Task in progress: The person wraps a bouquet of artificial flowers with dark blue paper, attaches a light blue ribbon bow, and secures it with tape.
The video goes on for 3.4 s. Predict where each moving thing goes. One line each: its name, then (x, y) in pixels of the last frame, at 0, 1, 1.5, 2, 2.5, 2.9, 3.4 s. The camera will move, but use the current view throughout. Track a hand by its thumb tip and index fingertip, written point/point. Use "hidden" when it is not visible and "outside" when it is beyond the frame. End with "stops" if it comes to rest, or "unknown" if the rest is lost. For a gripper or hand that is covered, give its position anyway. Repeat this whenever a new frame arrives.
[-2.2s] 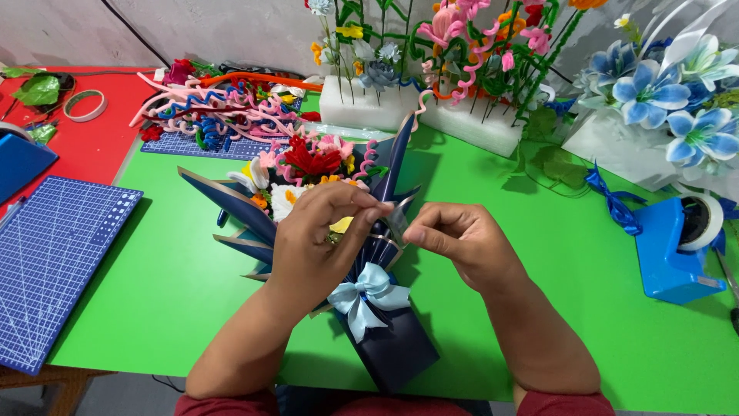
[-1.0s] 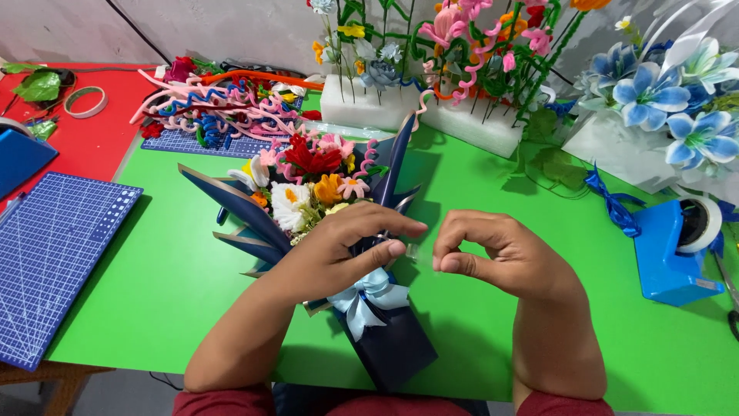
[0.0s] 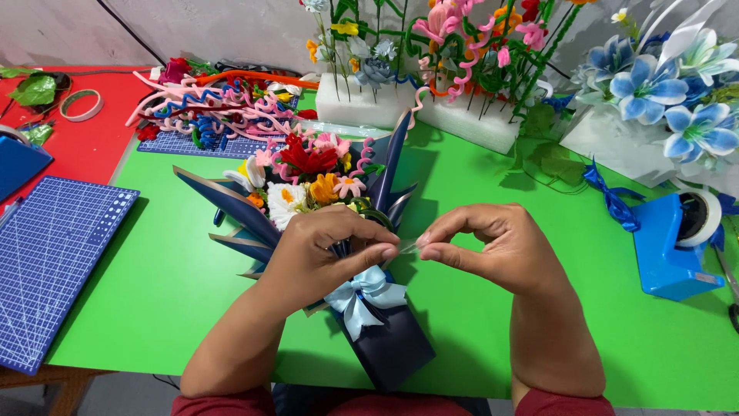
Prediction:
piece of clear tape: (408, 246) (399, 243) (405, 242) (402, 254) (399, 262) (400, 243) (386, 221)
left hand: (394, 248)/(396, 237) (384, 246)/(386, 236) (384, 249)/(386, 239) (389, 254)/(393, 245) (386, 252)/(390, 248) (387, 247)/(389, 236) (381, 233)/(389, 212)
right hand: (429, 251)/(430, 249) (414, 258)/(418, 231) (413, 258)/(425, 212) (420, 246)/(414, 244) (412, 276)/(412, 270) (416, 248)/(421, 235) (396, 240)/(388, 234)

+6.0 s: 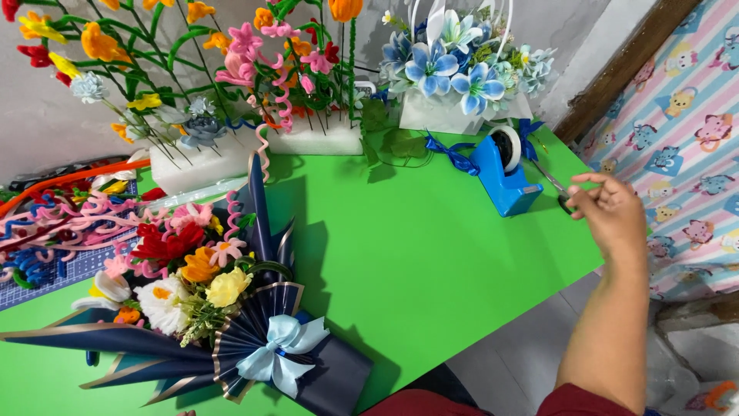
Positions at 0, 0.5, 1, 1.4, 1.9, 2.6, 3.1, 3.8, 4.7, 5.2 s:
piece of clear tape: hidden hidden (536, 200) (501, 204) (286, 276) (255, 316) (259, 315) (242, 308) (246, 308) (255, 285)
right hand: (571, 190)/(576, 178) (544, 228)/(536, 199) (556, 237)/(535, 202) (517, 227)/(502, 204) (323, 301)/(291, 273) (290, 323)/(252, 310) (290, 302)/(272, 245) (290, 254)/(276, 221) (263, 289)/(246, 307) (280, 243)/(267, 246)

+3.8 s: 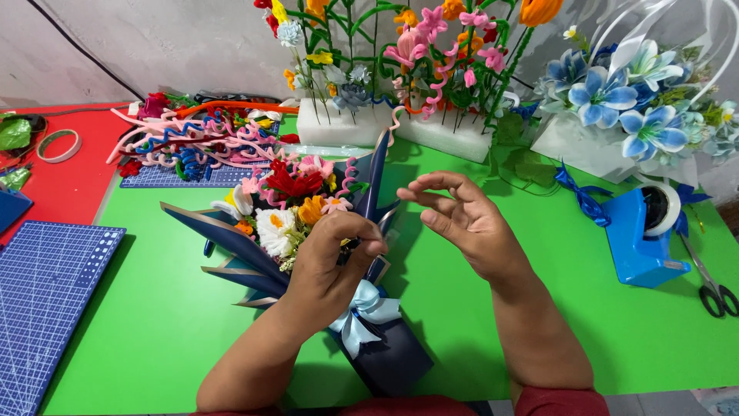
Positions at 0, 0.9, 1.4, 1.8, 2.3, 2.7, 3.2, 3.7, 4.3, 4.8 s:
piece of clear tape: (386, 239) (376, 244) (388, 229) (404, 226) (410, 241) (405, 248) (407, 243) (409, 247) (354, 238) (344, 221)
left hand: (376, 242)/(379, 235) (366, 242)/(372, 235) (392, 253)/(399, 244) (398, 248)/(402, 243) (406, 251)/(408, 243) (405, 252)/(407, 244) (407, 254)/(412, 247) (402, 273)/(403, 269) (347, 232)/(306, 215) (347, 233)/(321, 190)
right hand: (424, 215)/(422, 182) (389, 236)/(364, 247) (414, 204)/(398, 203) (416, 213)/(418, 202) (419, 223)/(415, 229) (415, 235)/(407, 239) (415, 228)/(408, 229) (427, 221)/(429, 204) (377, 250)/(356, 236) (415, 216)/(420, 222)

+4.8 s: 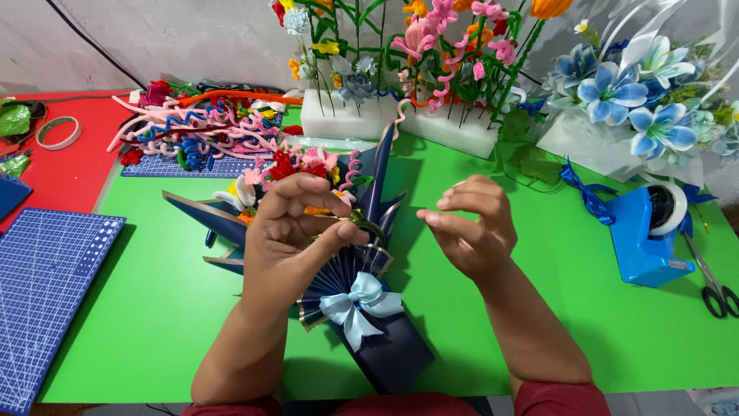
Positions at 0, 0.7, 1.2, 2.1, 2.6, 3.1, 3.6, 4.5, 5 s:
piece of clear tape: (350, 216) (368, 230) (385, 220) (419, 241) (419, 254) (406, 254) (404, 244) (410, 242) (396, 231)
left hand: (352, 228)/(326, 184) (356, 211)/(347, 175) (375, 225)/(380, 188) (395, 224)/(426, 238) (403, 240)/(427, 253) (377, 231)/(371, 195) (400, 239)/(406, 234) (409, 243)/(408, 235) (392, 232)/(396, 226)
right hand: (420, 213)/(426, 219) (388, 269)/(391, 285) (399, 280)/(405, 275) (420, 266)/(425, 243) (412, 261)/(418, 254) (413, 257)/(421, 252) (408, 249)/(415, 241) (405, 251)/(411, 243) (400, 249)/(402, 237)

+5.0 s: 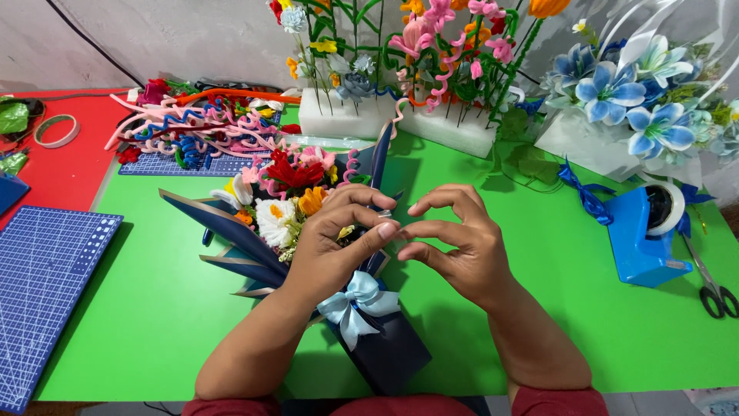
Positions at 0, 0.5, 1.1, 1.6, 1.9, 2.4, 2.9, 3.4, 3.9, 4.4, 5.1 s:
piece of clear tape: (396, 229) (391, 228) (392, 222) (389, 223) (388, 228) (330, 279) (292, 285) (290, 295) (269, 287) (269, 288) (322, 296)
light blue ribbon bow: (356, 304) (356, 304) (356, 304) (356, 304) (356, 304) (356, 304) (316, 297) (331, 302) (336, 305) (356, 284) (441, 245)
left hand: (392, 229)/(396, 224) (384, 228)/(389, 223) (379, 221)/(364, 197) (371, 217)/(354, 190) (371, 220)/(358, 176) (315, 287)/(307, 244) (281, 288)/(271, 275) (285, 299)/(262, 301) (261, 293)/(251, 286) (258, 297)/(255, 291) (312, 301)/(308, 296)
right hand: (400, 247)/(402, 234) (400, 249)/(402, 236) (399, 237)/(408, 236) (399, 232)/(409, 227) (396, 238)/(414, 228) (344, 279)/(347, 277) (315, 302)/(322, 294) (328, 291)/(317, 268) (341, 307)/(329, 292) (361, 279)/(354, 268) (366, 303)/(352, 280)

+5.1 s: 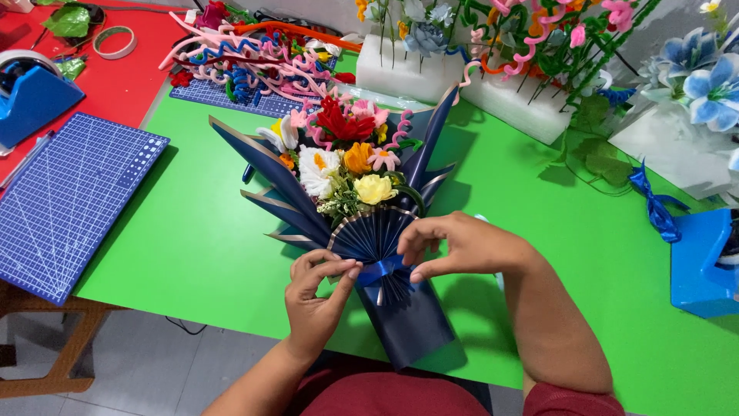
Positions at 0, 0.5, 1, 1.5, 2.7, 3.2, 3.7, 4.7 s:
piece of clear tape: (367, 267) (381, 270) (387, 273) (386, 272) (387, 268) (386, 268) (387, 268) (398, 266)
left hand: (356, 270)/(353, 264) (360, 278)/(358, 271) (368, 307)/(371, 284) (372, 302)/(373, 281) (377, 301)/(375, 275) (378, 312)/(375, 276) (378, 316)/(375, 276) (394, 310)/(394, 271)
right hand: (412, 284)/(401, 257) (397, 274)/(400, 263) (401, 274)/(409, 261) (401, 269)/(405, 257) (399, 263)/(411, 250) (397, 263)/(443, 252) (398, 261)/(442, 261) (401, 263)/(442, 265)

